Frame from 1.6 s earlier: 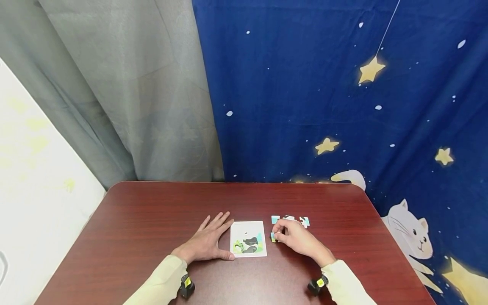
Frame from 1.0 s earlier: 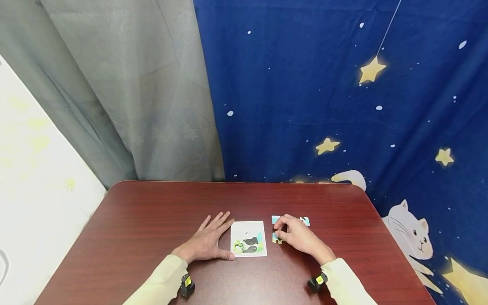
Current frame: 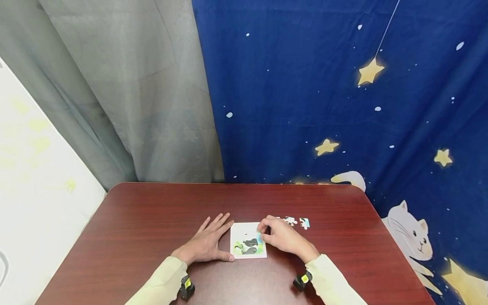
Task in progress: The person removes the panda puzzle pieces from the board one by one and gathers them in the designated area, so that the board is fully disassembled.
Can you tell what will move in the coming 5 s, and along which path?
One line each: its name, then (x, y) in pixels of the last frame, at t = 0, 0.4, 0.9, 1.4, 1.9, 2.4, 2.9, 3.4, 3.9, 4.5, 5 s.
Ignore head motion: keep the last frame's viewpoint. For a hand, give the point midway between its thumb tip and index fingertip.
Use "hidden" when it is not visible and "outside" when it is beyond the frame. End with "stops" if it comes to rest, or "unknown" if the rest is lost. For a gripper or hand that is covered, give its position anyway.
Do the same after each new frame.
right hand: (255, 236) (247, 238) (242, 238) (242, 238) (242, 239) (243, 239) (242, 237) (241, 240) (242, 243) (243, 246) (243, 247)

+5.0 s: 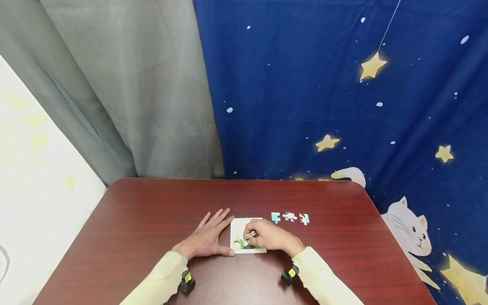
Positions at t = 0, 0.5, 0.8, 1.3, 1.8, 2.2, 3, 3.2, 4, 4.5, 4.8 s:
panda face center puzzle piece: (251, 236) (255, 234) (262, 232) (271, 235) (281, 235) (288, 233) (293, 234) stops
right hand: (243, 242) (244, 242) (252, 238) (263, 238) (272, 238) (282, 229) (289, 229) (288, 227) (267, 230) (257, 234) (256, 235)

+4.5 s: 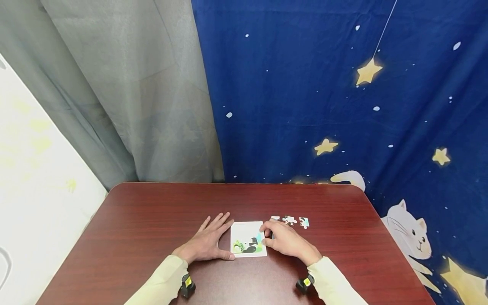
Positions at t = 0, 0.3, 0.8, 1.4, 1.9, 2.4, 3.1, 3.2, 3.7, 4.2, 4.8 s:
blue and black edge puzzle piece: (258, 239) (258, 239) (259, 238) (258, 239) (260, 239) (259, 238) (266, 239) (270, 238) (288, 236) (302, 234) (308, 237)
right hand: (257, 238) (256, 239) (256, 241) (254, 239) (253, 243) (253, 243) (260, 241) (263, 240) (283, 234) (296, 235) (304, 237)

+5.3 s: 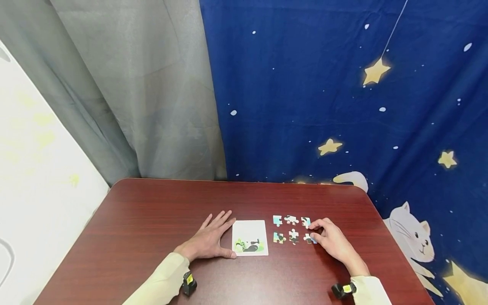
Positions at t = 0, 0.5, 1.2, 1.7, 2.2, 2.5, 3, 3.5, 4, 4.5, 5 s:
right hand: (306, 233) (294, 230) (261, 230) (245, 236) (235, 242) (235, 244) (233, 247) (234, 246) (235, 244) stops

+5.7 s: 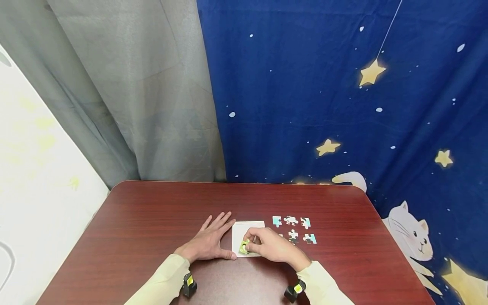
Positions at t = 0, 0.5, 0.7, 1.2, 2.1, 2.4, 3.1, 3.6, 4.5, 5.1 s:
green corner puzzle piece: (245, 247) (254, 256) (260, 262) (275, 262) (280, 260) stops
right hand: (240, 248) (250, 258) (255, 262) (269, 263) (274, 254) (273, 252) (255, 248) (247, 249) stops

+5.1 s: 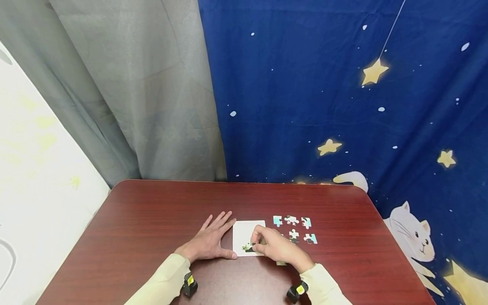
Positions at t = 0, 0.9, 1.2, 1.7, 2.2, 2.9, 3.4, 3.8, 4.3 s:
black, white and green puzzle piece: (250, 247) (258, 250) (264, 251) (282, 254) (290, 256) (296, 257) stops
right hand: (249, 247) (258, 251) (265, 253) (281, 256) (291, 258) (296, 257) (298, 255) (295, 253) (284, 248)

